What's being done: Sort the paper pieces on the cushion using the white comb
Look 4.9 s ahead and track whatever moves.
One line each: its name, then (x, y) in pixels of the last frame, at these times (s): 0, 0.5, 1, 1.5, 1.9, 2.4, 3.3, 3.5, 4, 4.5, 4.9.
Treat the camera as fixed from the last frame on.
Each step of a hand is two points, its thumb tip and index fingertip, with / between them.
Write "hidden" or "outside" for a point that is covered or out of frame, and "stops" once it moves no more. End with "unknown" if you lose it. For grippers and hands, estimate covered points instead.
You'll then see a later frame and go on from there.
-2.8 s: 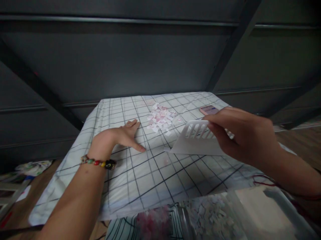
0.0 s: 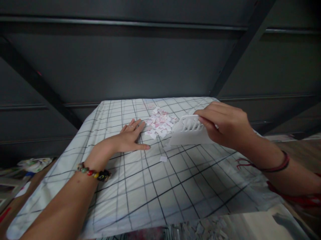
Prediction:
white plastic comb: (192, 131) (191, 129) (191, 127) (187, 126) (185, 126) (183, 125) (185, 124) (186, 124) (181, 126) (183, 133) (180, 136)
right hand: (200, 117)/(194, 120) (198, 116)/(193, 119) (201, 115)/(195, 117) (195, 114)/(191, 117) (193, 116)/(189, 120) (191, 115)/(185, 118) (195, 114)/(190, 117) (194, 114)/(190, 117) (195, 118)/(188, 121) (195, 124)/(190, 129) (194, 130)/(189, 136)

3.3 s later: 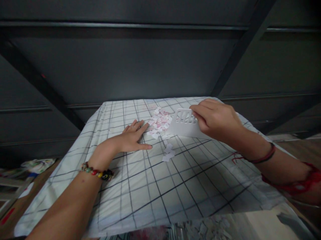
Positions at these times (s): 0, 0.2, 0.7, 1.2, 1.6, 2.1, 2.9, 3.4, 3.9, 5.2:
white plastic comb: (187, 123) (188, 123) (184, 126) (185, 132) (183, 136) (180, 152) (225, 191) (248, 205) (179, 121) (180, 119)
right hand: (197, 114)/(193, 117) (196, 113)/(192, 117) (198, 117)/(190, 120) (198, 123)/(193, 128) (197, 129)/(191, 135) (199, 141)/(189, 147) (254, 170)/(240, 181) (278, 182)/(255, 188) (186, 110)/(182, 113) (190, 109)/(185, 113)

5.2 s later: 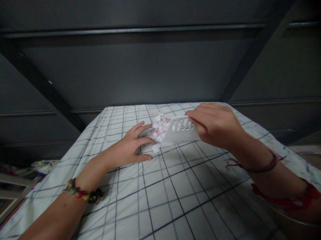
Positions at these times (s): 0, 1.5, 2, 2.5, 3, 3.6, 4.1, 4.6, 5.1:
white plastic comb: (183, 130) (172, 132) (175, 131) (202, 121) (207, 133) (196, 140) (172, 143) (183, 163) (197, 168)
pile of white and pink paper pieces: (159, 129) (159, 126) (158, 128) (167, 129) stops
left hand: (151, 159)/(155, 146) (150, 156)/(148, 136) (149, 155)/(145, 141) (155, 159)/(156, 134) (154, 158)/(154, 132) (155, 158)/(154, 132) (151, 166)/(152, 129) (150, 176)/(155, 132) (153, 187)/(160, 136)
right hand: (195, 119)/(189, 124) (189, 124)/(179, 127) (193, 124)/(182, 126) (211, 111)/(203, 112) (212, 114)/(210, 122) (201, 123)/(201, 133) (186, 129)/(180, 141) (204, 141)/(196, 156) (221, 153)/(207, 164)

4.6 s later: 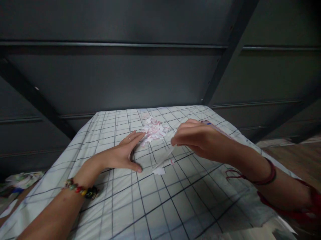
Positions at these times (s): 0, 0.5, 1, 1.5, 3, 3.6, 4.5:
white plastic comb: (167, 155) (177, 158) (193, 177) (224, 208) (158, 123) (175, 123) (181, 123)
left hand: (142, 172)/(146, 133) (144, 181)/(150, 137) (153, 183)/(164, 152) (153, 183)/(164, 159) (143, 146)/(132, 129) (145, 149)/(135, 131) (144, 149)/(136, 131)
right hand: (181, 137)/(176, 149) (192, 144)/(184, 155) (217, 160)/(198, 166) (260, 196)/(234, 204) (169, 114)/(159, 112) (181, 114)/(169, 114) (188, 113)/(178, 115)

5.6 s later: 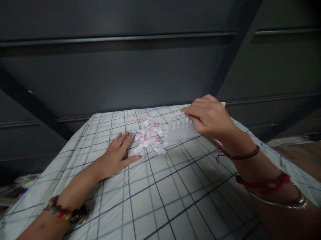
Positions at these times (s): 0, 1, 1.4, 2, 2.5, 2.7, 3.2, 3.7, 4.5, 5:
white plastic comb: (184, 127) (185, 125) (183, 126) (181, 127) (181, 134) (182, 136) (185, 136) (185, 135) (186, 136) (186, 133)
right hand: (190, 114)/(183, 119) (191, 115)/(183, 118) (190, 115)/(184, 120) (187, 115)/(182, 120) (184, 117)/(181, 124) (183, 119)/(181, 127) (186, 119)/(184, 127) (187, 118)/(183, 126) stops

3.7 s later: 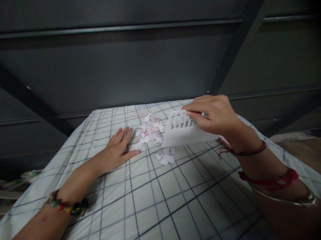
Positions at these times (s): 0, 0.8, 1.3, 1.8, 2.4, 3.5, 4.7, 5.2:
white plastic comb: (187, 129) (187, 131) (188, 128) (193, 130) (189, 130) (185, 127) (190, 124) (181, 127)
left hand: (140, 150)/(132, 130) (139, 151)/(133, 131) (140, 150)/(132, 131) (140, 149)/(133, 132) (140, 150)/(134, 132) (139, 151)/(136, 133) stops
right hand: (189, 112)/(185, 120) (189, 113)/(187, 121) (189, 112)/(186, 118) (193, 113)/(192, 119) (188, 111)/(188, 119) (186, 113)/(185, 121) (191, 110)/(189, 115) (185, 113)/(182, 119)

